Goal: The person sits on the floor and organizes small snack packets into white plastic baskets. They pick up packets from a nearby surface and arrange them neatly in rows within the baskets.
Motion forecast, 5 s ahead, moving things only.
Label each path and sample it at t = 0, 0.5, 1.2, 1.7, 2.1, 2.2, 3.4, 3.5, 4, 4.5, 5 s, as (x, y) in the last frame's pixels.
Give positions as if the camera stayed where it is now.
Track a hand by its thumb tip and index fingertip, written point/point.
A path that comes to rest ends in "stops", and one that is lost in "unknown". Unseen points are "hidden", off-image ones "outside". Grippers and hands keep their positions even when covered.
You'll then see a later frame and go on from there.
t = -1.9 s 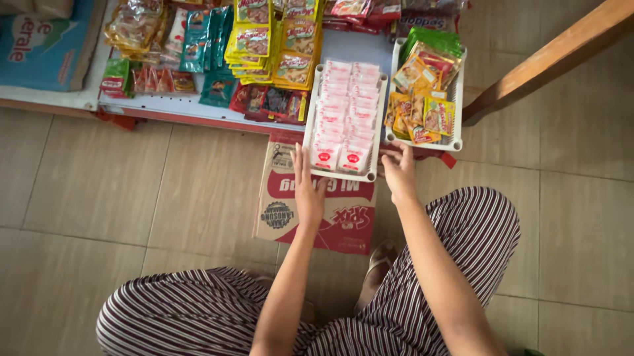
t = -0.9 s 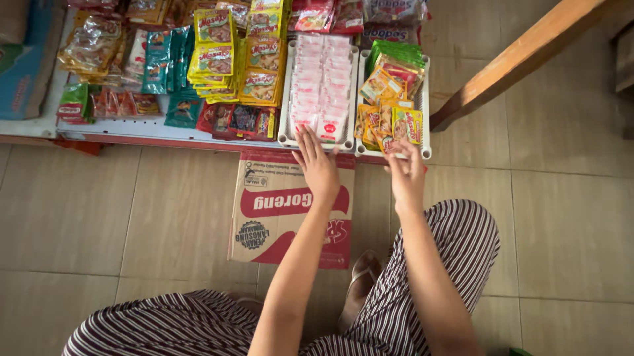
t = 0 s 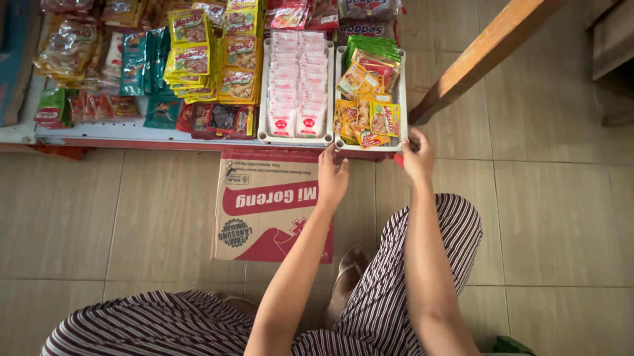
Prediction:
white basket of colorful packets: (371, 99) (374, 122) (304, 148) (226, 215) (230, 209) (228, 211) (195, 233) stops
bunch of orange seasoning packets: (356, 123) (355, 144) (303, 185) (237, 237) (242, 230) (240, 232) (236, 236) (238, 235) (223, 243) (223, 243) (273, 172)
yellow Masako packet: (385, 119) (384, 144) (336, 171) (263, 216) (268, 210) (267, 212) (252, 214) (256, 215) (246, 221) (247, 223) (308, 174)
orange packet with white label: (360, 82) (365, 105) (290, 123) (216, 199) (220, 194) (218, 195) (195, 211) (195, 211) (195, 211) (197, 215) (190, 215)
left hand: (345, 160)/(333, 143) (342, 158)/(331, 147) (251, 201)/(265, 195) (207, 243)/(206, 240) (213, 236)/(208, 230) (210, 237)/(202, 225) (198, 238)/(197, 224) (197, 236)/(196, 223) (207, 228)/(207, 218) (197, 223)/(199, 214) (196, 218)/(177, 209)
right hand: (403, 140)/(410, 130) (393, 158)/(411, 149) (347, 188)/(352, 177) (274, 222)/(277, 212) (279, 221)/(287, 206) (278, 222)/(288, 210) (246, 240)/(232, 197) (251, 240)/(241, 196) (235, 251)/(226, 214) (232, 251)/(231, 218) (289, 169)/(301, 155)

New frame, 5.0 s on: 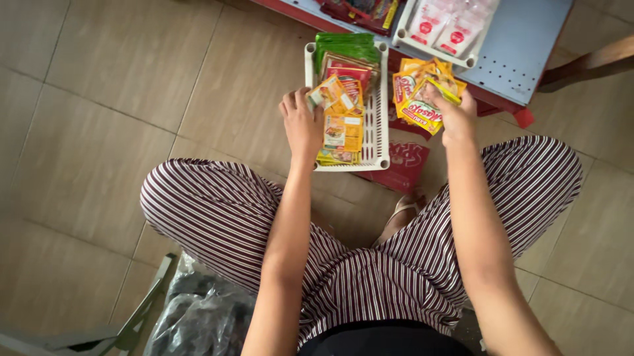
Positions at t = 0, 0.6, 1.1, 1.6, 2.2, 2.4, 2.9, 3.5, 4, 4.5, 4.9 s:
bunch of orange seasoning packets: (421, 84) (407, 96) (411, 104) stops
yellow Masako packet: (428, 107) (418, 119) (381, 143) (377, 136) (419, 118) (425, 116) (344, 118) (303, 99) stops
orange packet with white label: (330, 96) (339, 104) (322, 90) (329, 96) (415, 90) (418, 98) stops
orange packet with white label: (343, 132) (343, 132) (353, 143) (356, 121) (411, 80) stops
left hand: (320, 106)/(307, 89) (339, 125)/(321, 97) (312, 107)/(303, 92) (316, 109)/(310, 98) (339, 114)/(338, 103) (327, 109)/(327, 99) (344, 123)/(336, 111) (294, 99)/(292, 96) stops
right hand: (428, 89)/(440, 81) (416, 105)/(435, 97) (371, 139)/(374, 119) (368, 126)/(369, 117) (423, 99)/(423, 98) (429, 105)/(448, 95) (357, 105)/(357, 102) (352, 113)/(357, 104) (354, 110)/(369, 99) (356, 104)/(364, 100) (363, 103)/(368, 100)

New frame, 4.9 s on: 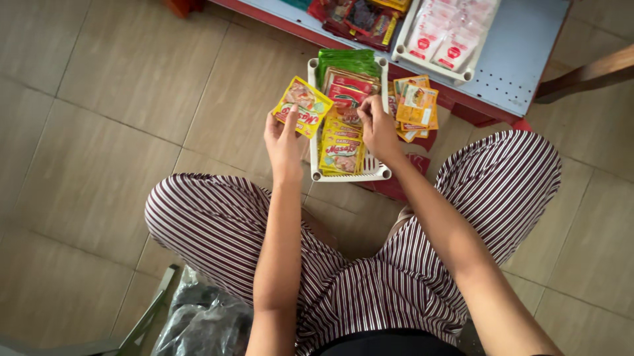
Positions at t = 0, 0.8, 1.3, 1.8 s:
yellow Masako packet: (302, 107) (339, 147) (336, 148) (340, 152)
orange Masako packet: (348, 112) (413, 100) stops
left hand: (294, 109)/(293, 105) (334, 146)/(327, 124) (313, 126)/(312, 104) (313, 128)/(317, 105)
right hand: (361, 110)/(366, 107) (429, 93)/(440, 87) (351, 119)/(357, 112) (350, 123)/(358, 129)

